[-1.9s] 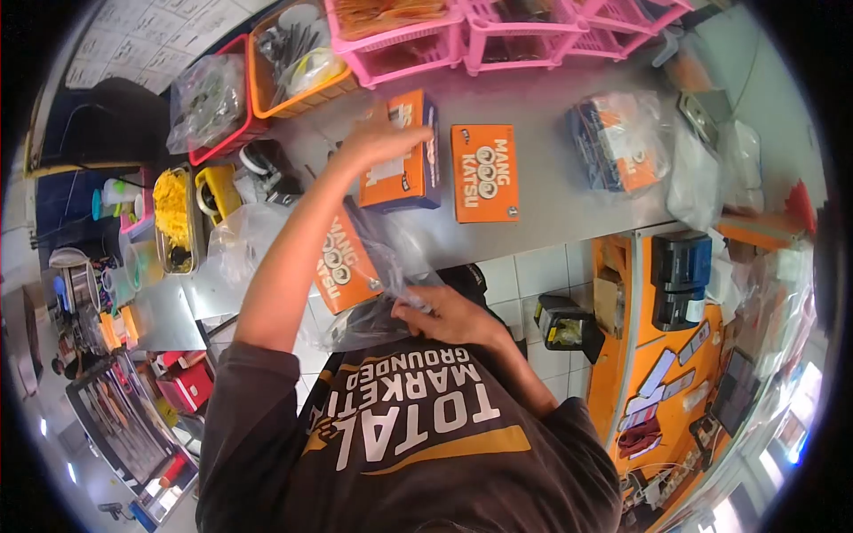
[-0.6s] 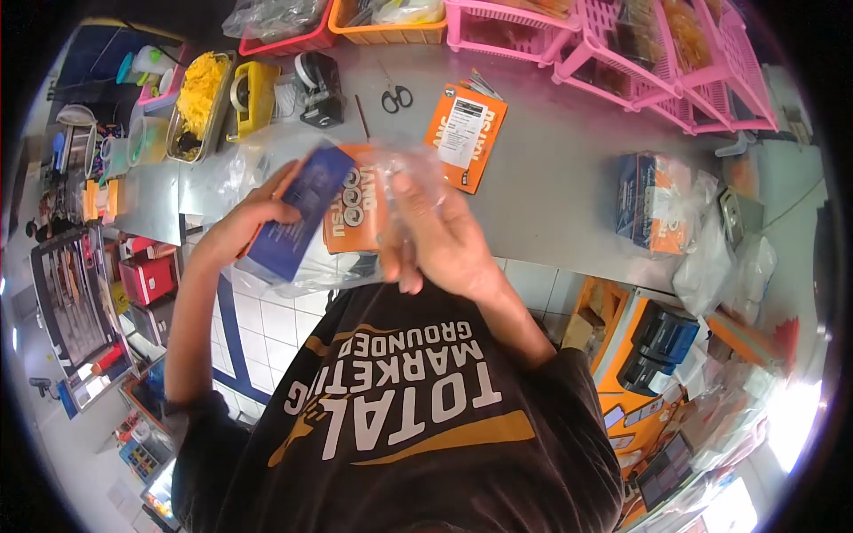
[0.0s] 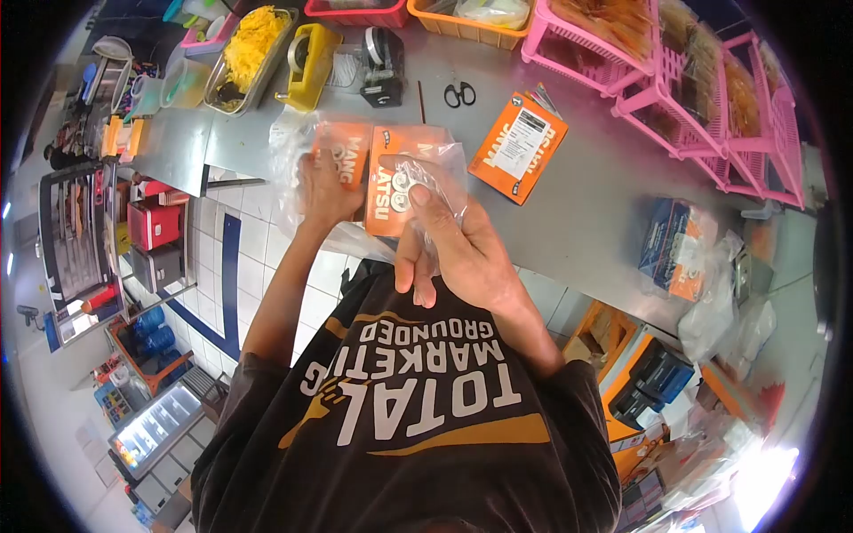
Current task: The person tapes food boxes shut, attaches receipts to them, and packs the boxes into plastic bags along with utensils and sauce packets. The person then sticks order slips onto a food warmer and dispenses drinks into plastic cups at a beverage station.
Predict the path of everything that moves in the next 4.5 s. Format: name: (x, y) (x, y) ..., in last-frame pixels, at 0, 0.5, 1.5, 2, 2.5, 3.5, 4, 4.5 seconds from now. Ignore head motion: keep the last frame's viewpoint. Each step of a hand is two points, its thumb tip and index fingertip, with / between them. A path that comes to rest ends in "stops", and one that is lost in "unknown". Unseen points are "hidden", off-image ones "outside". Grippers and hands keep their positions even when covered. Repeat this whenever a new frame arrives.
orange food box with receipt: (518, 147) (524, 146) (326, 205) (321, 190) (308, 158) (352, 167) (344, 151) (344, 151)
clear plastic carrier bag: (373, 187) (410, 201) (384, 188) (357, 192) (338, 193) (354, 187) (376, 167) (372, 164)
left hand: (365, 181)/(324, 132) (537, 158)/(524, 101) (319, 210)/(323, 147) (309, 189)/(293, 147) (291, 161)/(264, 133) (321, 167)/(307, 125) (281, 116)/(275, 115) (288, 136)/(279, 141)
right hand: (423, 184)/(393, 170) (474, 236)/(447, 242) (440, 145)/(404, 129) (391, 160)/(371, 147) (372, 152)/(353, 139) (400, 145)/(388, 126) (398, 123)/(378, 136) (404, 142)/(386, 148)

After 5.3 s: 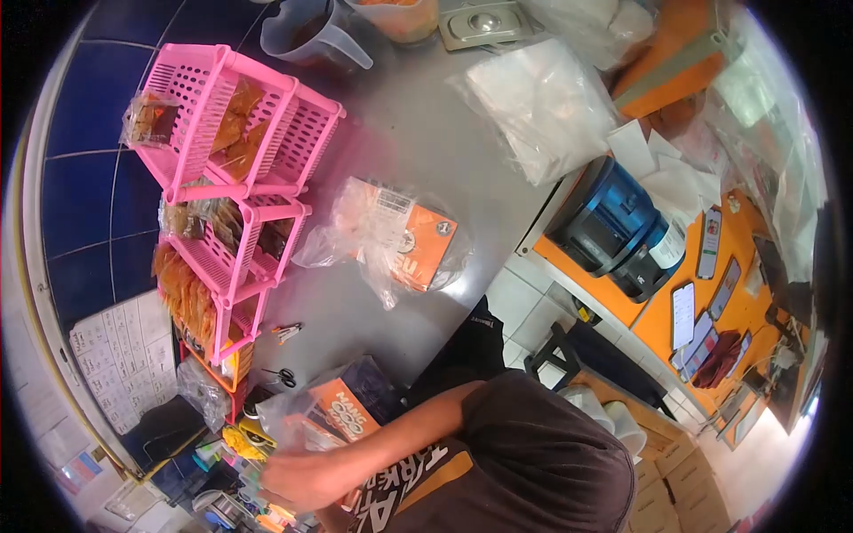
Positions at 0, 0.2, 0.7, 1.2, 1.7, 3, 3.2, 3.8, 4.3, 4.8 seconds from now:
clear plastic carrier bag: (324, 416) (330, 402) (334, 400) (327, 428) (324, 429) (330, 415) (293, 454) (284, 453) stops
bunch of clear plastic gloves: hidden hidden hidden hidden hidden hidden hidden (213, 375) (193, 387) (214, 378)
left hand: (296, 459)/(300, 462) (289, 455)/(293, 458) (297, 445)/(301, 448) (295, 441)/(298, 444) (295, 430)/(297, 433) (285, 493)/(281, 494) (238, 529)/(235, 527) (227, 380)/(212, 375) (227, 374)/(220, 368) (227, 379)/(219, 373)
right hand: (263, 495)/(291, 490) (242, 477)/(273, 472) (292, 466)/(302, 451) (385, 274)/(374, 240) (386, 270)/(375, 242) (277, 470)/(267, 460) (213, 469)/(204, 464) (219, 377)/(217, 375) (178, 381)/(181, 376) (220, 383)/(216, 378)

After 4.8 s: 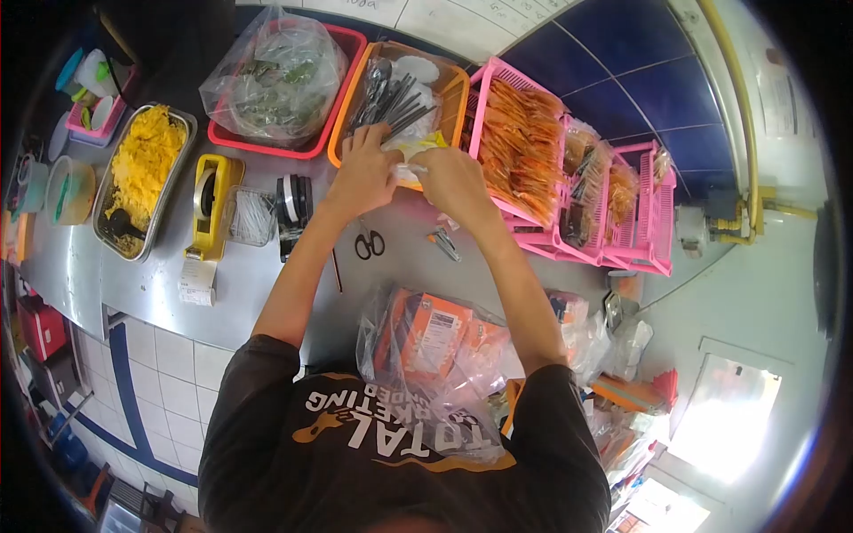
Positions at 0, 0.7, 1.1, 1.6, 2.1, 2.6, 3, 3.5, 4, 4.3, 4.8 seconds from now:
bunch of clear plastic gloves: (418, 167) (439, 165) (491, 153) (429, 185) (435, 193) (444, 187) (438, 182) (457, 187) (585, 159) (558, 184) (467, 144)
bunch of wrapped black straws: (395, 105) (395, 105) (395, 105) (395, 105) (395, 105) (395, 105) (395, 105) (395, 105) (397, 104) (398, 89) (441, 42)
left hand: (395, 176)/(402, 159) (401, 173)/(401, 149) (398, 173)/(400, 143) (378, 162)/(390, 148) (406, 171)/(409, 146) (427, 161)/(426, 143) (409, 143)/(417, 135) (420, 174)/(417, 164) (393, 124)/(381, 117) (383, 119)/(377, 108) (440, 77)/(448, 56)
right hand: (414, 179)/(415, 167) (457, 143)/(458, 149) (549, 139)/(538, 140) (416, 163)/(417, 151) (423, 161)/(437, 153) (453, 144)/(455, 143) (461, 143)/(461, 145) (486, 150)/(488, 152) (665, 163)/(647, 156) (603, 137)/(598, 136) (480, 66)/(480, 65)

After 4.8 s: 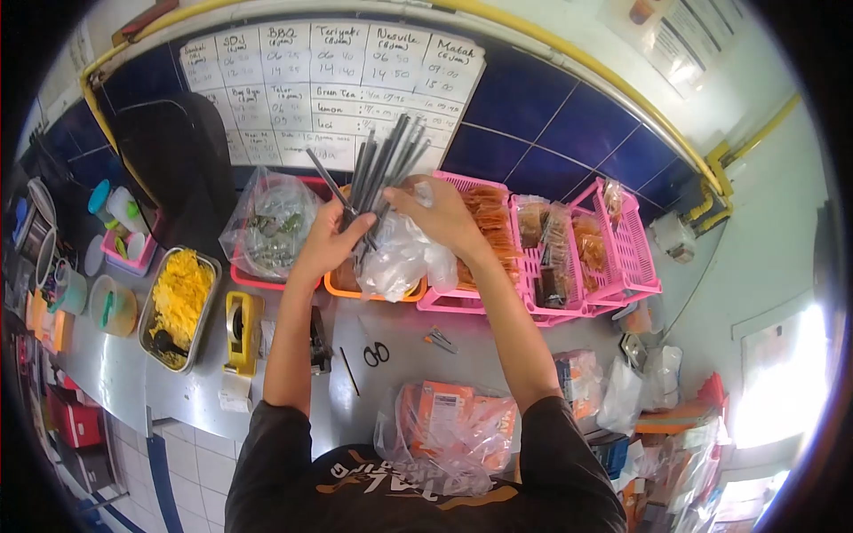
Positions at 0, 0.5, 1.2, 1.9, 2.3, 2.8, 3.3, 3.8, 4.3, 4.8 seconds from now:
clear plastic carrier bag: (448, 432) (448, 432) (448, 432) (448, 432) (448, 432) (448, 432) (498, 436) (507, 443) (512, 441) (500, 449)
bunch of clear plastic gloves: (404, 256) (423, 268) (507, 326) (503, 348) (507, 347) (457, 337) (459, 398) hidden hidden hidden
bunch of wrapped black straws: (378, 180) (424, 195) (495, 256) (491, 269) (433, 254) (438, 277) (510, 418) hidden hidden hidden
left hand: (371, 214)/(374, 196) (390, 244)/(397, 230) (420, 254)/(408, 221) (464, 303)/(471, 303) (460, 311)/(462, 307) (454, 376)/(457, 345) (474, 420)/(495, 406) (458, 385)/(460, 372) (465, 402)/(455, 394) (500, 468)/(504, 441)
right hand: (392, 198)/(399, 194) (433, 186)/(423, 190) (490, 259)/(474, 253) (491, 285)/(478, 274) (534, 275)/(508, 273) (516, 439)/(542, 404) (601, 441)/(596, 433) (578, 457)/(577, 456) (588, 456)/(588, 456) (578, 478)/(582, 478)

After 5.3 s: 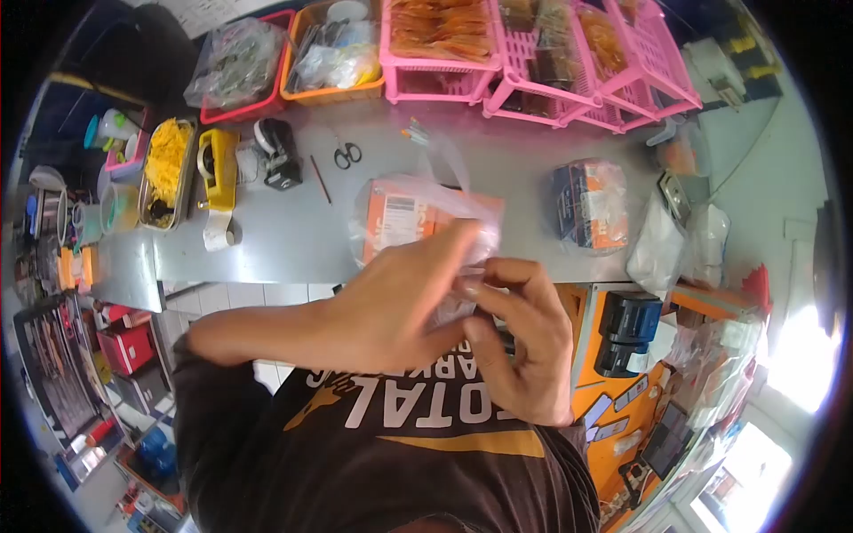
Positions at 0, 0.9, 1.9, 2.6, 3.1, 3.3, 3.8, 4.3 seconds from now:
orange and blue food box: (467, 229) (467, 229) (451, 241) (377, 251) (404, 253) (395, 232) (424, 230) (432, 230)
orange food box with receipt: (399, 227) (399, 227) (387, 239) (335, 318) (354, 250) (328, 285) (345, 248) (357, 245)
clear plastic carrier bag: (429, 233) (428, 234) (408, 243) (284, 306) (333, 261) (321, 271) (352, 245) (380, 242)
left hand: (456, 296)/(482, 242) (458, 255)/(460, 215) (327, 257)/(334, 222) (233, 226)/(244, 216) (289, 217)/(312, 213) (245, 181)/(255, 177) (247, 163)/(251, 157) (284, 203)/(288, 201)
right hand: (480, 322)/(481, 291) (458, 252)/(454, 238) (449, 234)/(456, 225) (367, 180)/(366, 253) (371, 182)/(386, 231) (377, 202)/(379, 243) (384, 197)/(394, 226) (380, 225)/(380, 208)

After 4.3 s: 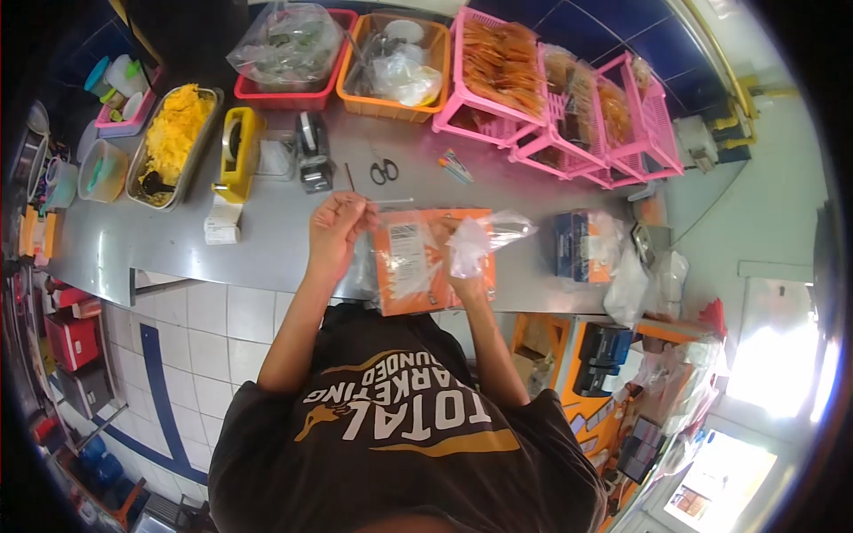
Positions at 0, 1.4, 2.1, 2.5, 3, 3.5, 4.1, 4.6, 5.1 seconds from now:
clear plastic carrier bag: (433, 259) (429, 270) (448, 266) (447, 265) (446, 265) (450, 265) (453, 253) (457, 270) (482, 290)
white zip tie: (384, 203) hidden (453, 258) (451, 257) (451, 259) (449, 260) hidden hidden hidden
left hand: (355, 202)/(359, 201) (442, 270)/(438, 263) (454, 268)/(453, 262) (448, 265)/(443, 264) (449, 266)/(445, 264) (450, 268)/(446, 268) (445, 265)/(443, 265) (420, 260)/(418, 262) (564, 308)/(573, 300)
right hand: (440, 242)/(441, 226) (443, 247)/(442, 233) (461, 254)/(453, 248) (461, 252)/(453, 248) (460, 254)/(452, 249) (460, 254)/(451, 250) (453, 266)/(451, 260) (446, 262)/(451, 255) (615, 394)/(614, 394)

